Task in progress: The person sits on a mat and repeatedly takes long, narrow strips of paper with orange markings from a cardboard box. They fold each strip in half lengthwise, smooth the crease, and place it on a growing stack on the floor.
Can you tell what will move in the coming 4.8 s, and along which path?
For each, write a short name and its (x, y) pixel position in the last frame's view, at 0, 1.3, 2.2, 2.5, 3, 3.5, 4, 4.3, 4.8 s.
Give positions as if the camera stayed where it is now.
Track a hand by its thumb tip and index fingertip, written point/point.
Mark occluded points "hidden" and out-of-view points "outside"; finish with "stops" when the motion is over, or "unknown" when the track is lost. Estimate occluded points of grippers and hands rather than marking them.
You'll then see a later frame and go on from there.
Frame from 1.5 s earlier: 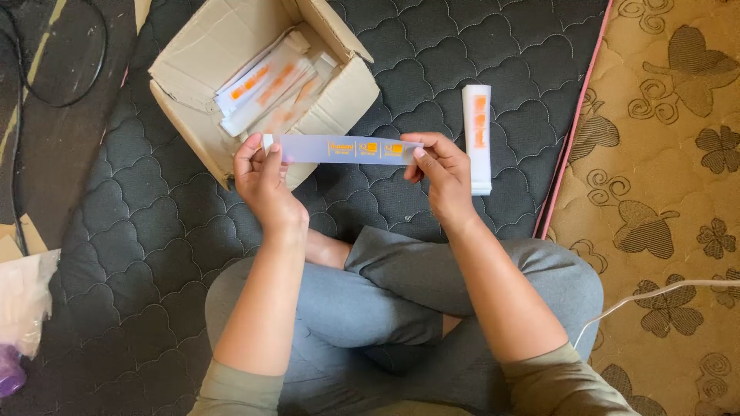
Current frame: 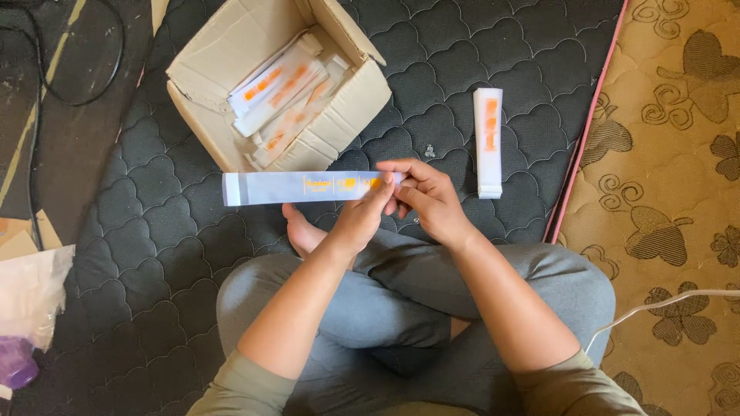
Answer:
translucent strip with orange print: (313, 186) (369, 170) (383, 162) (395, 157) (408, 151) (413, 149) (424, 169) (476, 140) (515, 141)
left hand: (390, 176)/(404, 201) (363, 162)/(387, 143) (355, 163)/(371, 143) (352, 159)/(364, 145) (339, 153)/(345, 157) (361, 167)/(352, 151) (381, 200)/(383, 188) (448, 189)/(443, 187) (485, 197)/(493, 186)
right hand: (395, 189)/(380, 166) (433, 174)/(422, 149) (460, 169)/(456, 136) (474, 163)/(471, 130) (486, 157)/(484, 126) (487, 139)/(477, 120) (477, 149)/(467, 130) (529, 110)/(520, 90) (541, 88)/(542, 81)

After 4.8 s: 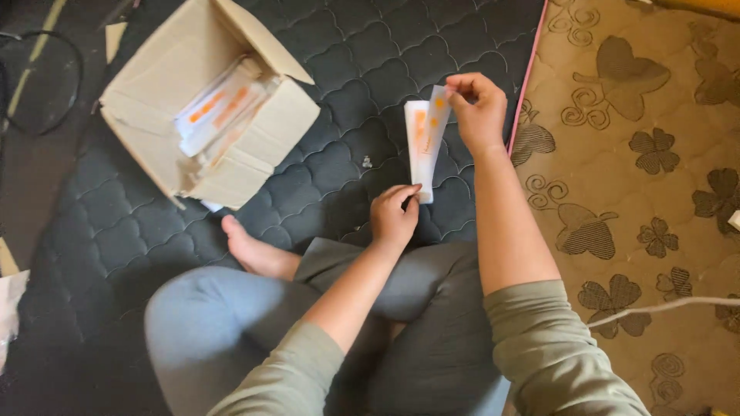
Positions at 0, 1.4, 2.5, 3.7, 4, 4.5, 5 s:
translucent strip with orange print: (432, 141) (419, 138) stops
left hand: (413, 196)/(420, 185) (416, 196)/(415, 176) (419, 214)/(437, 181) (417, 202)/(435, 181) stops
right hand: (448, 91)/(447, 84) (417, 117)/(418, 89) (407, 120)/(412, 90) (403, 115)/(411, 89) (405, 114)/(414, 89) (408, 112)/(414, 90) (416, 107)/(416, 90)

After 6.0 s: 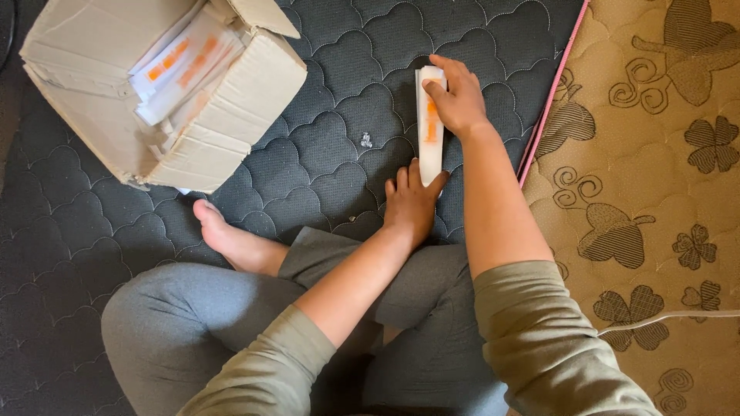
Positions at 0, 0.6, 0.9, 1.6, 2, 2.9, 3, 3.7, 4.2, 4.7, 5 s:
translucent strip with orange print: hidden hidden hidden hidden hidden hidden hidden hidden (220, 103) (203, 103) (142, 78)
left hand: (421, 199)/(445, 173) (422, 195)/(448, 159) (424, 197)/(433, 157) (427, 198)/(433, 157) (424, 202)/(433, 157) (108, 138)/(89, 124) (119, 124)/(104, 110) (206, 146)/(199, 119) (205, 147)/(202, 133) (179, 138)/(193, 137) (153, 94)/(163, 95)
right hand: (430, 81)/(431, 58) (432, 80)/(431, 54) (435, 92)/(431, 59) (435, 94)/(432, 59) (440, 77)/(443, 46) (305, 150)/(284, 129) (250, 140)/(225, 120) (257, 85)/(261, 75) (252, 103)/(254, 87) (217, 78)/(225, 84) (108, 36)/(96, 39)

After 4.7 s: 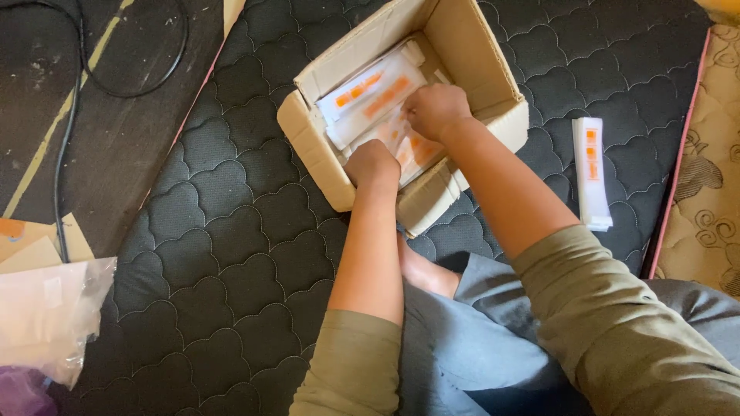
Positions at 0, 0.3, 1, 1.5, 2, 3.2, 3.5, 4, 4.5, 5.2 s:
translucent strip with orange print: (397, 132) (406, 103) (591, 184) (592, 181) (596, 190) (647, 216) (658, 221) (646, 218) (638, 218) (639, 215)
left hand: (379, 160)/(380, 161) (388, 118)/(388, 121) (544, 181)/(524, 156) (536, 179)/(514, 162) (534, 176)/(520, 163) (559, 194)/(549, 190) (569, 208)/(560, 203) (568, 211)/(558, 205) (568, 207)/(557, 202) (555, 205)/(548, 201)
right hand: (413, 112)/(410, 117) (425, 65)/(415, 66) (665, 194)/(666, 187) (679, 185)/(645, 162) (641, 183)/(613, 164) (579, 209)/(567, 183) (565, 215)/(558, 192) (570, 212)/(559, 193) (574, 208)/(557, 194) (590, 204)/(564, 191)

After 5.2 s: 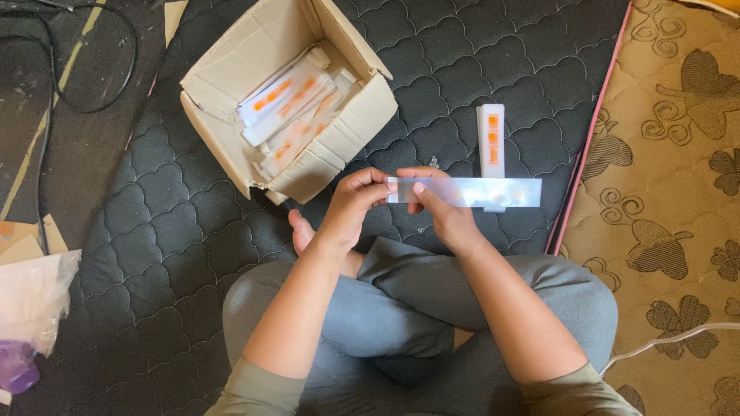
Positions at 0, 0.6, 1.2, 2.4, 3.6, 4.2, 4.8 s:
translucent strip with orange print: (465, 192) (468, 192) (459, 191) (445, 191) (426, 182) (414, 177) (406, 173)
left hand: (396, 186)/(394, 183) (390, 183)/(388, 182) (383, 182)/(383, 182) (367, 180)/(367, 178) (352, 172)/(353, 172) (342, 170)/(344, 169) (334, 168)/(333, 168)
right hand: (416, 184)/(402, 174) (420, 185)/(402, 173) (420, 186)/(402, 172) (424, 186)/(405, 172) (434, 180)/(414, 164) (446, 176)/(425, 158) (454, 172)/(434, 155)

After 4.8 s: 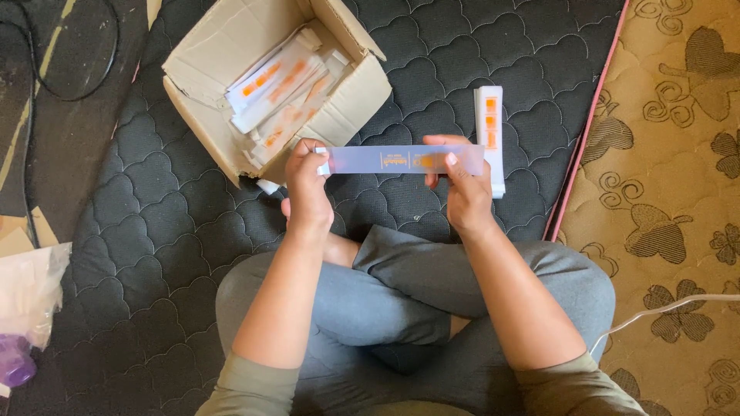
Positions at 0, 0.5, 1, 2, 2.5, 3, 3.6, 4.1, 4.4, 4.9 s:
translucent strip with orange print: (400, 159) (395, 157) (391, 155) (384, 142) (365, 147) (330, 183) (325, 195) (323, 193) (331, 190) (357, 183)
left hand: (326, 156)/(325, 155) (322, 154)/(320, 155) (317, 152)/(316, 153) (315, 138)/(311, 135) (319, 174)/(360, 110) (404, 181)/(422, 145) (412, 168)/(442, 178) (399, 165)/(427, 149) (393, 167)/(410, 135) (380, 165)/(397, 127)
right hand: (450, 158)/(429, 140) (456, 157)/(436, 137) (460, 152)/(445, 132) (462, 144)/(451, 128) (453, 155)/(442, 136) (413, 181)/(399, 163) (407, 194)/(389, 172) (407, 189)/(392, 165) (411, 185)/(396, 165) (419, 180)/(404, 161)

